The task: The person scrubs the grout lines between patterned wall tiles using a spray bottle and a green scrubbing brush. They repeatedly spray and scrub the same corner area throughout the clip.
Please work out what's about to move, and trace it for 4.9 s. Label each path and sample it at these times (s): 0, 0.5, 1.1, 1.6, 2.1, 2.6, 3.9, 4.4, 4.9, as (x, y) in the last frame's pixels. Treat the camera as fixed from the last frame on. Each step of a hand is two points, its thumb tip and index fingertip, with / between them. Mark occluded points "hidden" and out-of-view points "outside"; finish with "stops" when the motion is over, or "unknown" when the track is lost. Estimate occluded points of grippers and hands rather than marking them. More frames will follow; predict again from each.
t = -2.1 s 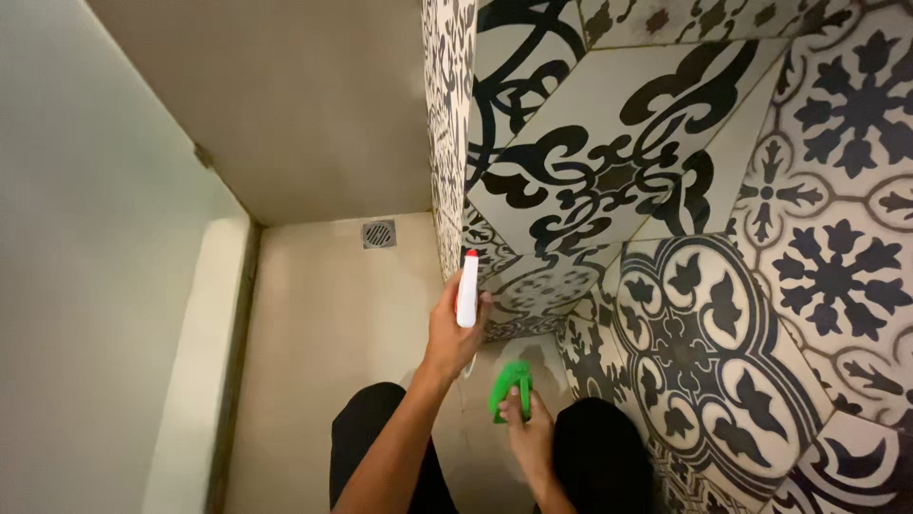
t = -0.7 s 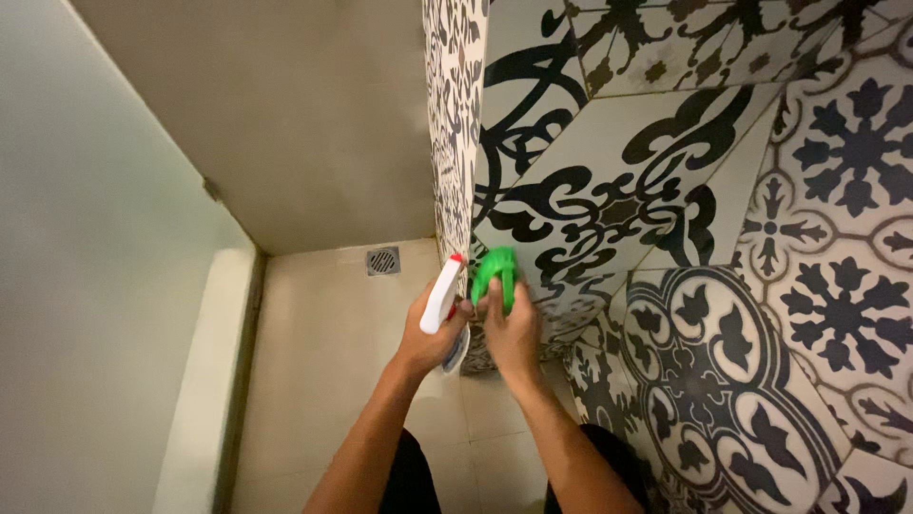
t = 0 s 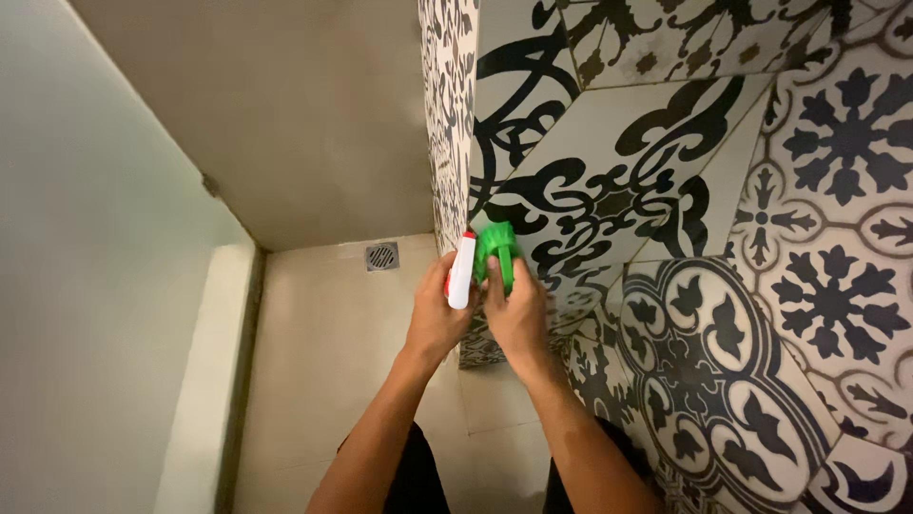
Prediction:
green scrubbing brush: (495, 253) (489, 248) (484, 283) (483, 289) (493, 278) (493, 260) (491, 293) (489, 286) (526, 256)
right hand: (489, 257)/(487, 279) (485, 257)/(483, 279) (480, 302)/(476, 309) (483, 311)/(477, 319) (486, 292)/(484, 307) (493, 272)/(487, 287) (488, 305)/(480, 319) (486, 296)/(477, 308) (528, 264)/(518, 274)

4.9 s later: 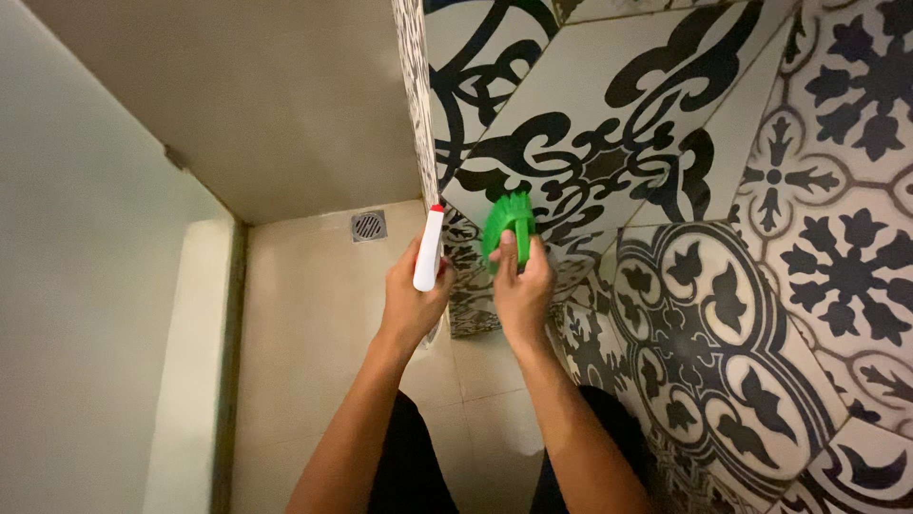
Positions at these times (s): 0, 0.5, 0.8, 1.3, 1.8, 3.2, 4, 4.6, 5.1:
white spray bottle with red nozzle: (428, 257) (433, 258) (437, 253) (439, 254) (438, 255) (478, 269) (500, 267) (495, 368) (512, 367)
green scrubbing brush: (508, 226) (523, 216) (515, 248) (528, 230) (534, 215) (538, 248) (570, 211) (529, 378) (539, 370)
left hand: (449, 264)/(441, 231) (458, 264)/(446, 234) (458, 266)/(445, 240) (459, 269)/(446, 250) (459, 264)/(444, 247) (491, 287)/(467, 241) (508, 281)/(491, 245) (512, 373)/(504, 368) (529, 380)/(525, 359)
right hand: (509, 234)/(500, 245) (520, 221)/(509, 241) (515, 255)/(505, 273) (526, 239)/(513, 261) (529, 221)/(520, 248) (535, 258)/(527, 277) (568, 219)/(555, 236) (533, 373)/(525, 380) (534, 379)/(529, 374)

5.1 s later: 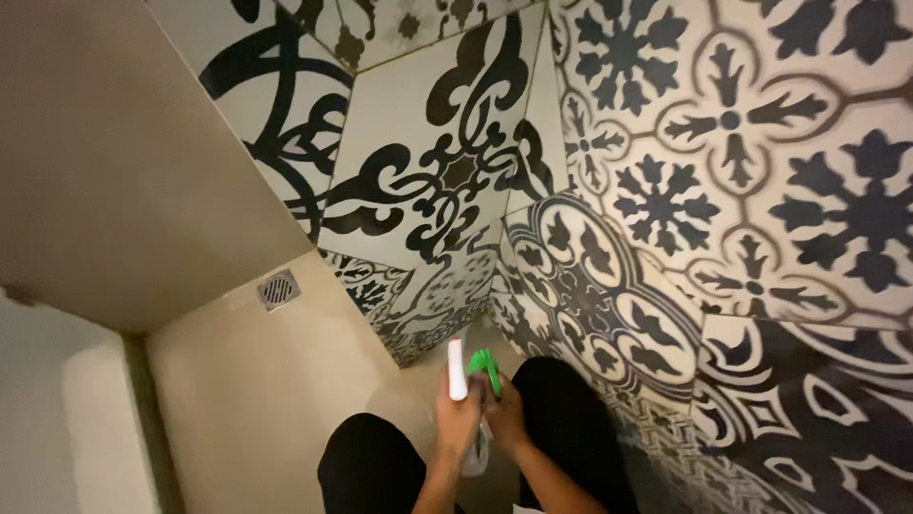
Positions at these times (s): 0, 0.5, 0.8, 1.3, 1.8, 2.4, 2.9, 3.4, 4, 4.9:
white spray bottle with red nozzle: (456, 377) (493, 262) (483, 255) (463, 265) (455, 278) (455, 290) (454, 292) (464, 297) (458, 289) (449, 294)
green scrubbing brush: (485, 368) (499, 396) (512, 327) (497, 201) (500, 197) (491, 235) (490, 240) (488, 244) (481, 262) (470, 242)
left hand: (475, 382)/(466, 364) (503, 278)/(495, 248) (492, 268)/(482, 244) (483, 276)/(463, 242) (476, 286)/(458, 259) (473, 301)/(458, 275) (471, 304)/(453, 276) (477, 310)/(462, 280) (473, 303)/(455, 274) (463, 308)/(444, 284)
right hand: (482, 379)/(477, 376) (503, 400)/(497, 411) (515, 340)/(512, 342) (505, 203)/(498, 215) (505, 200)/(500, 219) (495, 240)/(491, 256) (496, 246)/(492, 259) (490, 253)/(488, 267) (487, 270)/(482, 287) (472, 250)/(472, 261)

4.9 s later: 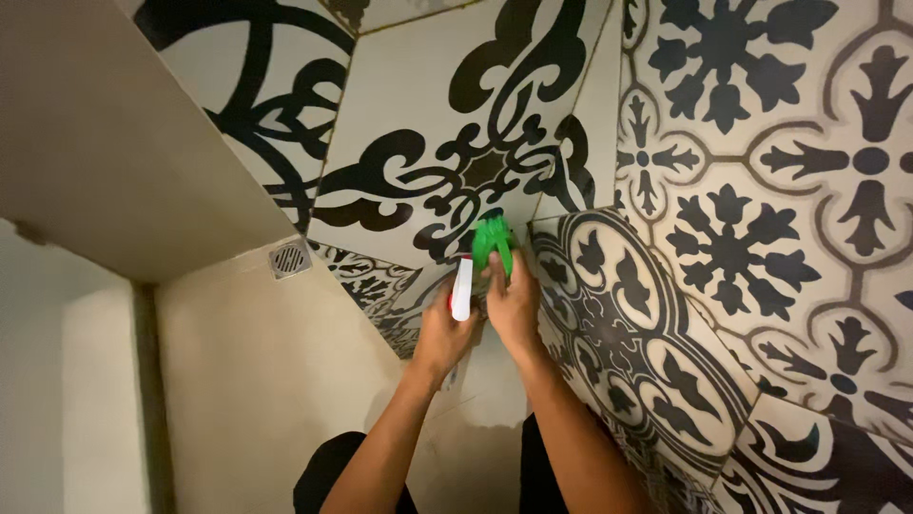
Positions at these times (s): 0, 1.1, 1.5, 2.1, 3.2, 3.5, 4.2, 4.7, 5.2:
white spray bottle with red nozzle: (462, 294) (445, 298) (440, 299) (436, 297) (428, 306) (426, 313) (403, 335) (390, 347) (377, 356)
green scrubbing brush: (492, 243) (473, 262) (476, 248) (467, 257) (454, 270) (454, 274) (434, 270) (405, 287) (403, 279)
left hand: (475, 312)/(458, 281) (464, 313)/(446, 277) (459, 313)/(442, 279) (454, 314)/(437, 277) (447, 325)/(429, 288) (444, 328)/(432, 295) (421, 347)/(405, 307) (414, 351)/(399, 323) (394, 361)/(379, 328)
right hand: (493, 253)/(491, 264) (475, 276)/(471, 292) (483, 259)/(473, 273) (470, 268)/(466, 288) (455, 282)/(451, 297) (456, 283)/(450, 301) (434, 281)/(434, 300) (395, 305)/(402, 321) (399, 296)/(400, 310)

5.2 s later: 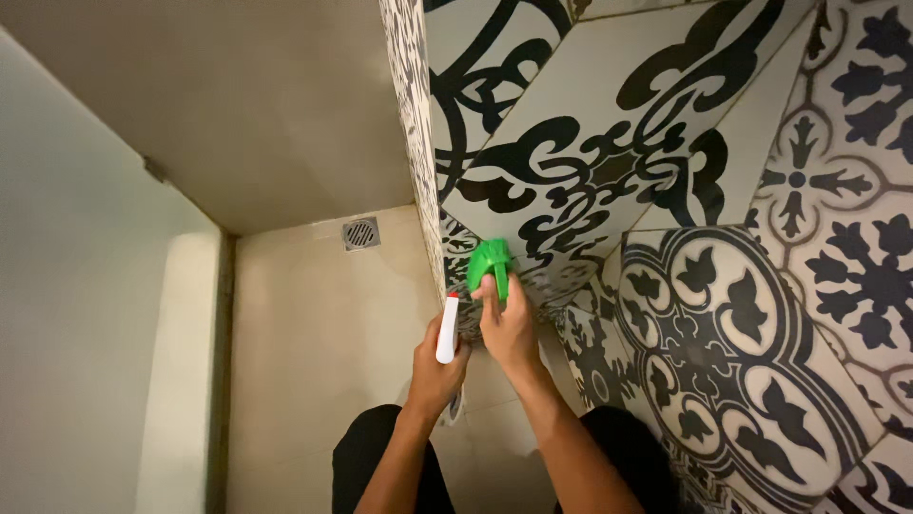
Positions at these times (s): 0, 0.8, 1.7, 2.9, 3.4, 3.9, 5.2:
white spray bottle with red nozzle: (448, 334) (432, 332) (430, 330) (427, 327) (515, 329) (512, 300) (491, 304)
green scrubbing brush: (489, 264) (467, 294) (464, 288) (508, 375) (543, 372) (539, 282) (534, 279)
left hand: (464, 342)/(453, 308) (453, 336)/(441, 305) (450, 337)/(438, 307) (445, 334)/(435, 305) (526, 348)/(518, 325) (528, 320)/(511, 294) (509, 321)/(490, 289)
right hand: (484, 280)/(481, 294) (463, 312)/(463, 319) (455, 303)/(457, 314) (509, 377)/(508, 387) (547, 375)/(543, 387) (541, 293)/(540, 309) (531, 291)/(532, 302)

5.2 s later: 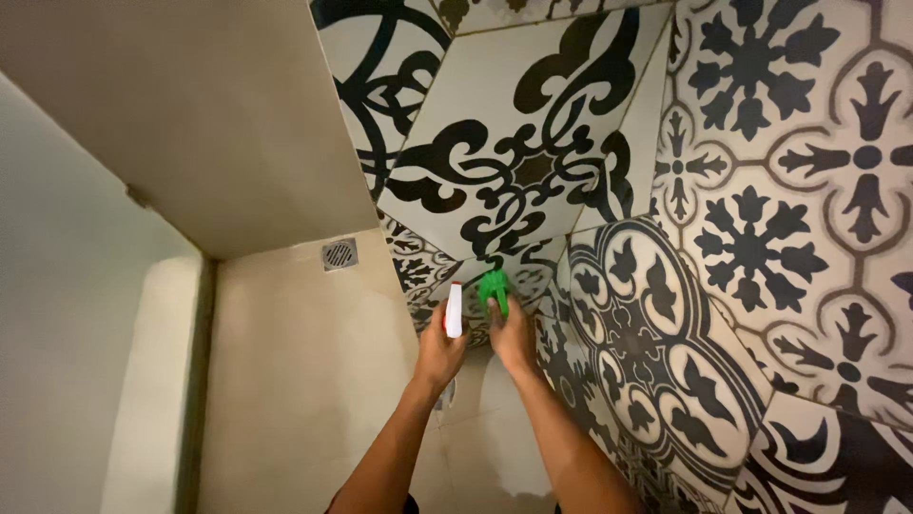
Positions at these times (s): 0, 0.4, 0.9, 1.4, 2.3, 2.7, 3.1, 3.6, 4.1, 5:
white spray bottle with red nozzle: (454, 314) (458, 312) (461, 315) (476, 321) (493, 320) (494, 321) (502, 326) (511, 330) (547, 307) (519, 326)
green scrubbing brush: (494, 288) (499, 279) (501, 276) (511, 282) (542, 266) (552, 260) (539, 284) (536, 338) (533, 409) (543, 393)
left hand: (471, 330)/(453, 300) (475, 323)/(459, 295) (476, 327)/(461, 297) (492, 337)/(476, 306) (504, 341)/(492, 309) (505, 340)/(494, 307) (512, 347)/(503, 317) (525, 350)/(513, 316) (551, 324)/(543, 295) (534, 342)/(517, 310)
right hand: (490, 299)/(494, 311) (498, 287)/(498, 303) (501, 287)/(499, 302) (510, 290)/(508, 304) (544, 272)/(545, 283) (553, 263)/(550, 281) (543, 290)/(541, 302) (530, 334)/(540, 345) (531, 401)/(532, 418) (538, 395)/(541, 402)

